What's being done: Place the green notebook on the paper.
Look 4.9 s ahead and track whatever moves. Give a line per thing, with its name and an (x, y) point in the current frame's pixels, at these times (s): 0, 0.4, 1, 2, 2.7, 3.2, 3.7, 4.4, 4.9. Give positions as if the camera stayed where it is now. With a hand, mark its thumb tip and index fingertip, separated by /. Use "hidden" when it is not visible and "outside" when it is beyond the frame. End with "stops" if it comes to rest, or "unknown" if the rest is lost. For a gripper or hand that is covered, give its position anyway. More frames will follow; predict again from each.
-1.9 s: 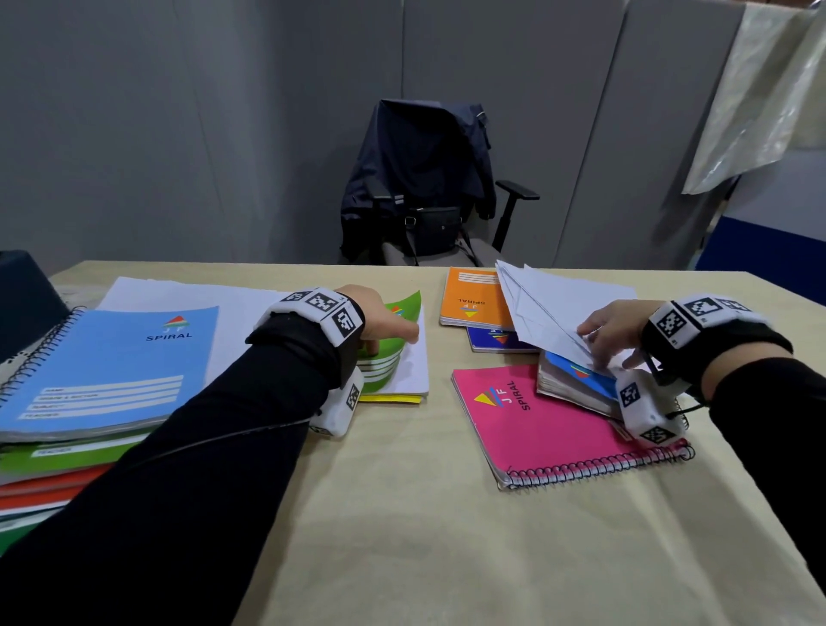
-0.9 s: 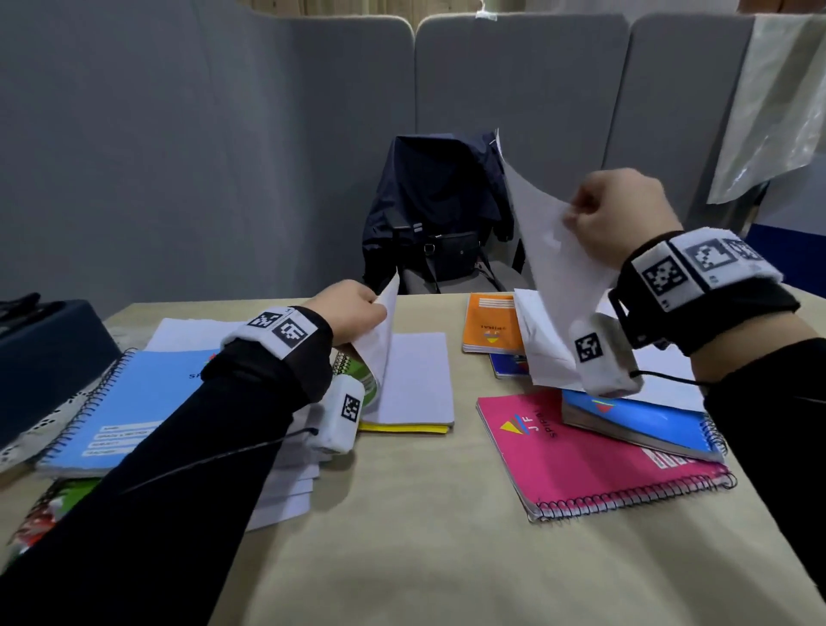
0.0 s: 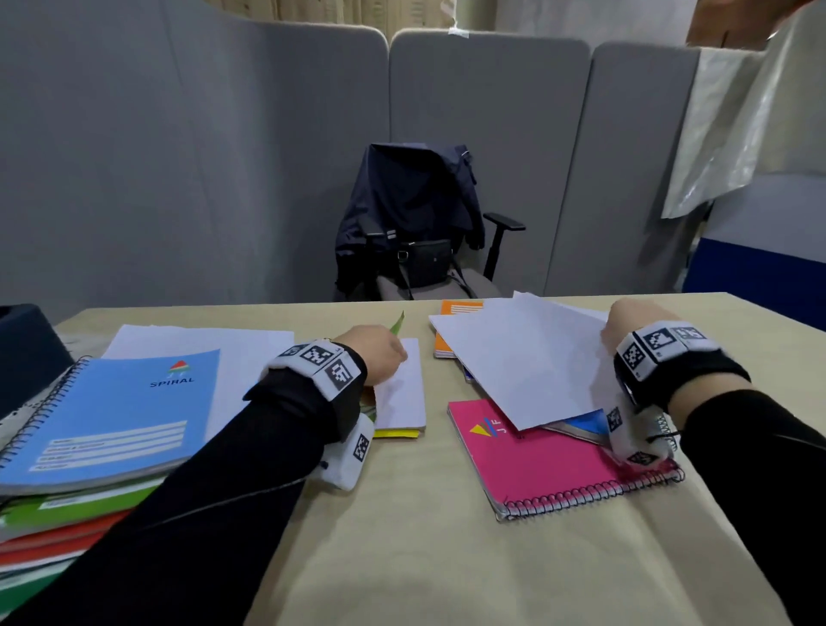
green spiral notebook: (398, 390) (404, 400) (392, 404) (382, 397) (310, 377) (322, 357) (359, 378) (371, 377) (375, 370)
white paper sheet: (536, 358) (488, 344) (487, 351) (506, 356) (437, 342) (406, 354) (427, 340) (425, 335) (420, 331)
left hand: (391, 353)/(401, 349) (401, 355)/(392, 370) (394, 358)/(389, 366) (384, 347)/(384, 359) (316, 300)/(335, 288) (331, 287)/(341, 311) (311, 371)/(305, 383) (345, 382)/(313, 377) (327, 378)/(317, 377)
right hand: (623, 337)/(627, 344) (471, 412)/(508, 388) (488, 396)/(515, 384) (538, 319)/(536, 316) (496, 346)/(487, 322) (446, 365)/(443, 312) (448, 378)/(436, 330) (449, 382)/(427, 341) (448, 386)/(424, 347)

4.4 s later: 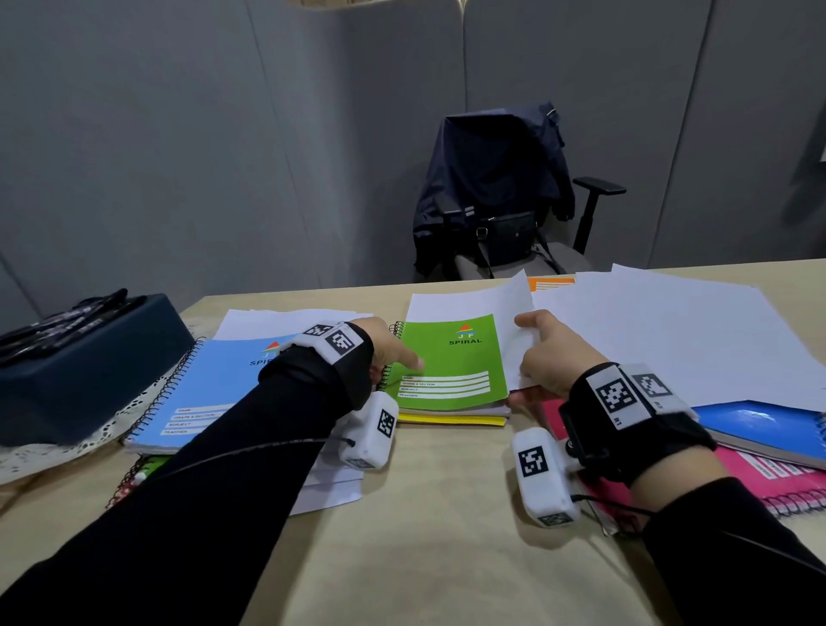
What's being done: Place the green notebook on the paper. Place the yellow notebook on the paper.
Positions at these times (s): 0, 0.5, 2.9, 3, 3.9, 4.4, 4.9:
green spiral notebook: (448, 363) (450, 355) (226, 389) stops
yellow spiral notebook: (449, 419) (449, 419) hidden (478, 393) (424, 375) (394, 374) (382, 353)
white paper sheet: (507, 316) (503, 312) (344, 333) stops
white paper sheet: (690, 333) (690, 333) hidden (681, 295) (574, 252) (492, 339) (460, 344)
left hand: (424, 365)/(392, 360) (406, 361)/(396, 360) unknown

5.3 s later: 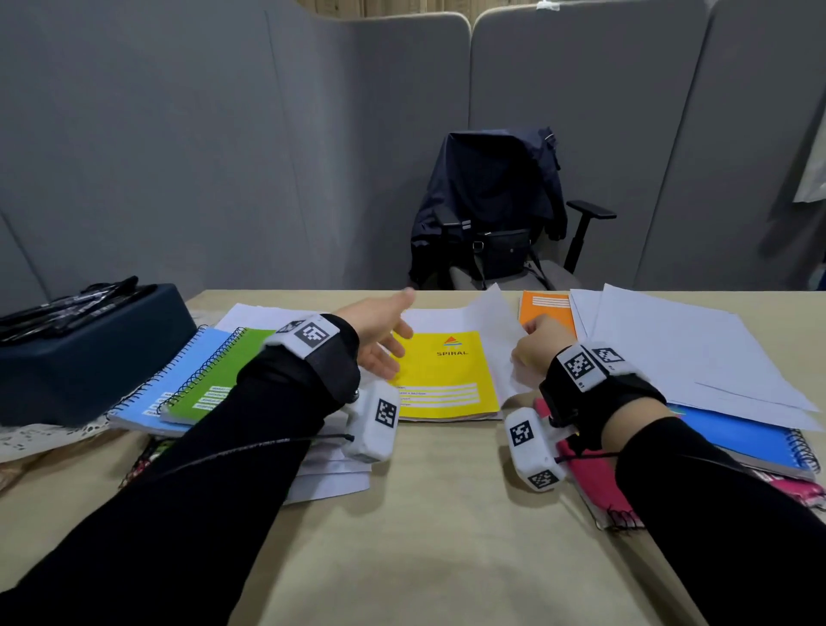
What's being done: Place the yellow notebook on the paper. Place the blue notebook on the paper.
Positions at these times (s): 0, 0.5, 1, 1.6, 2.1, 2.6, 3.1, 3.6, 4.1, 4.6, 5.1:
yellow spiral notebook: (441, 376) (440, 377) (459, 380) (489, 385) (477, 381) (480, 388) (478, 385) (454, 397) (454, 397) (454, 397) hidden
bright blue spiral notebook: (746, 440) (746, 440) (746, 440) (746, 440) (693, 420) (688, 443) (713, 414) (669, 391) (496, 294) (490, 313) (499, 373)
white paper sheet: (493, 329) (476, 321) (489, 323) (528, 357) stops
left hand: (414, 294)/(413, 340) (419, 342)/(390, 348) (423, 367)/(402, 369) (503, 369)/(462, 364) (497, 378)/(456, 360) (493, 379)/(449, 371) (495, 381)/(448, 371) (523, 369)/(506, 381) (473, 333)/(480, 311) (442, 307)/(435, 291) (471, 315)/(454, 324)
right hand: (524, 351)/(520, 341) (474, 379)/(476, 378) (488, 390)/(514, 384) (612, 341)/(596, 342) (624, 422)/(674, 403) (611, 422)/(633, 395) (675, 317)/(638, 303) (648, 213)/(626, 226) (556, 189)/(535, 197) (528, 339)/(520, 338) (600, 357)/(613, 350)

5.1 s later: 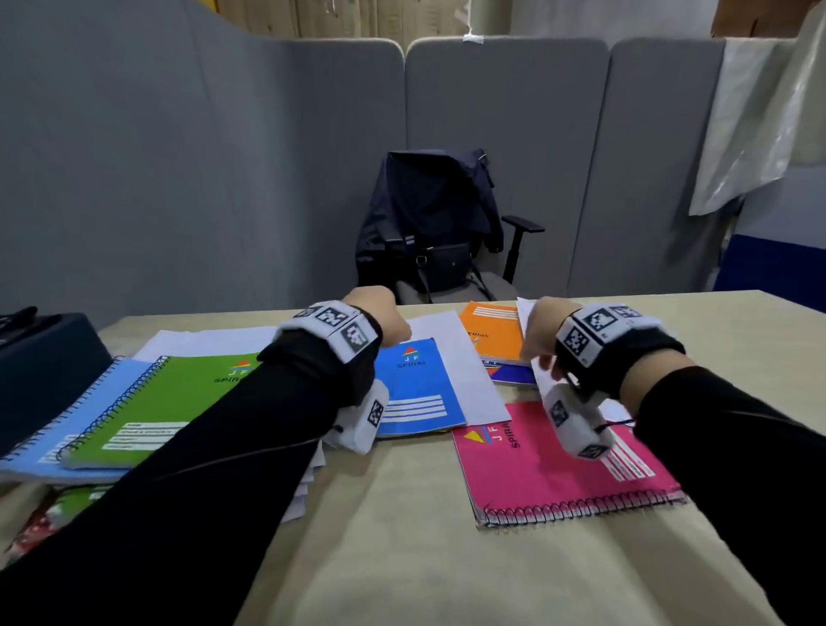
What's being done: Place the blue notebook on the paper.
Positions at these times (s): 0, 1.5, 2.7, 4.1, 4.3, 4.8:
bright blue spiral notebook: (413, 386) (421, 393) (407, 401) (405, 399) (406, 399) (374, 392)
white paper sheet: (542, 361) (564, 353) (554, 342) (551, 338) (552, 345) (477, 253)
left hand: (405, 330)/(389, 339) (422, 336)/(407, 334) (405, 351)/(394, 370) (403, 354)/(393, 373) (404, 351)/(394, 372) (372, 322)/(371, 339)
right hand: (526, 362)/(536, 355) (581, 354)/(585, 347) (527, 426)/(548, 365) (521, 392)/(523, 378) (537, 356)/(545, 351) (524, 229)/(500, 221)

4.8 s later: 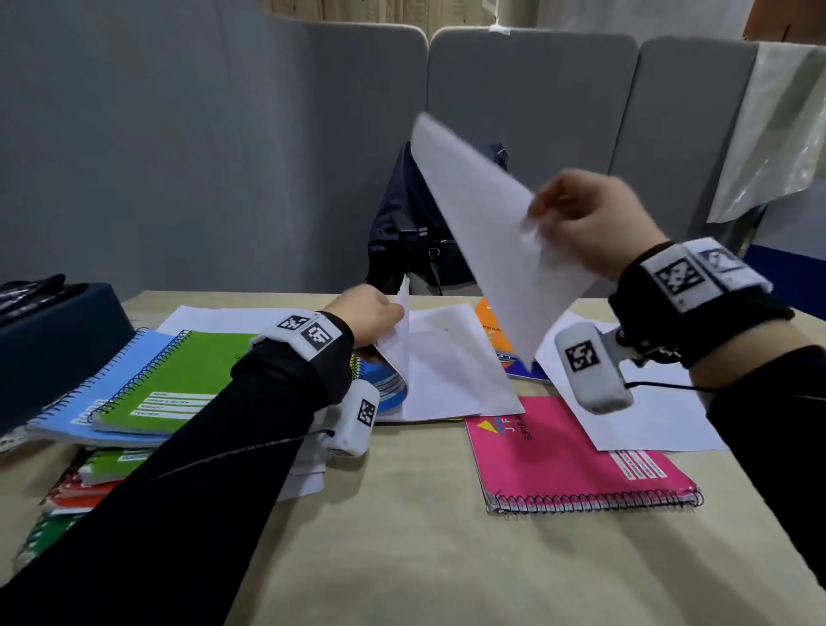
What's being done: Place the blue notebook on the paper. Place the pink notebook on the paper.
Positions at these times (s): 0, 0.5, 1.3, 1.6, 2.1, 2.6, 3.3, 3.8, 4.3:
bright blue spiral notebook: (394, 377) (361, 360) (379, 367) (414, 371) (413, 376) (430, 378) (419, 383) (419, 382) (404, 416)
pink spiral notebook: (574, 458) (574, 458) (574, 458) (574, 458) (574, 458) (574, 458) (532, 472) (591, 394) (445, 347)
white paper sheet: (506, 245) (444, 330) (443, 345) (470, 338) (471, 334) (491, 362) stops
left hand: (394, 308)/(393, 325) (337, 284)/(340, 297) (368, 263)/(377, 303) (374, 351)/(355, 361) (382, 380)/(354, 367) (445, 363)/(411, 377) (429, 372)/(399, 384) (433, 383)/(398, 387) (429, 319)/(431, 314)
right hand: (554, 224)/(532, 214) (536, 332)/(509, 312) (504, 351)/(483, 333) (502, 352)/(479, 337) (489, 353)/(480, 336) (533, 400)/(538, 397) (477, 487)/(490, 452) (589, 308)/(566, 304) (455, 235)/(455, 220)

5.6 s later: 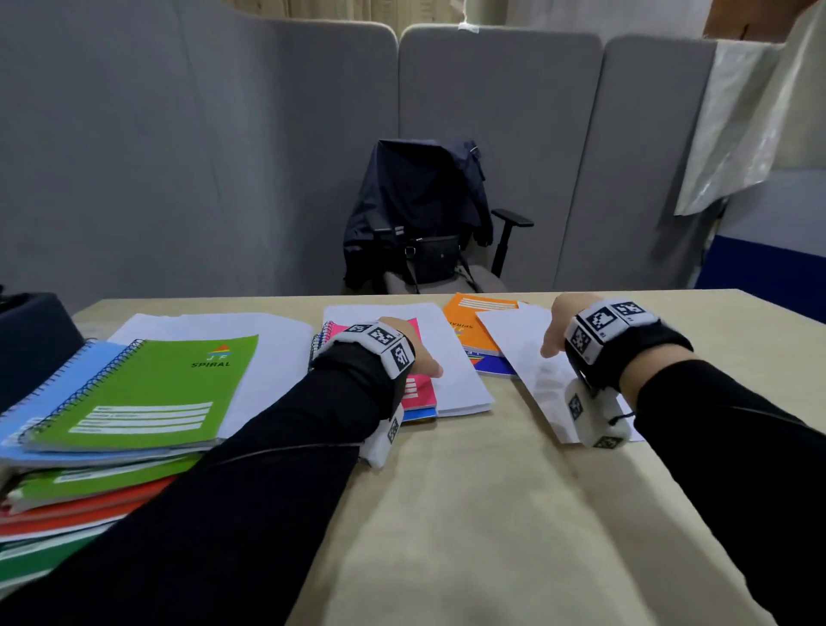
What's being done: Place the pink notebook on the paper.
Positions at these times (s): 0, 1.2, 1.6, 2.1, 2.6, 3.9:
pink spiral notebook: (410, 378) (390, 361) (334, 365) (316, 359) (327, 356) (388, 370)
white paper sheet: (539, 361) (494, 232) (449, 307) (403, 336) (402, 340) (445, 346)
left hand: (445, 366)/(404, 350) (392, 319)/(374, 336) (293, 293)/(306, 306) (292, 276)/(298, 294) (311, 279)/(321, 293) (404, 353)/(368, 365)
right hand: (540, 355)/(561, 346) (527, 220)/(522, 214) (511, 325)/(517, 320) (471, 335)/(482, 330) (457, 334)/(464, 335) (486, 340)/(508, 330)

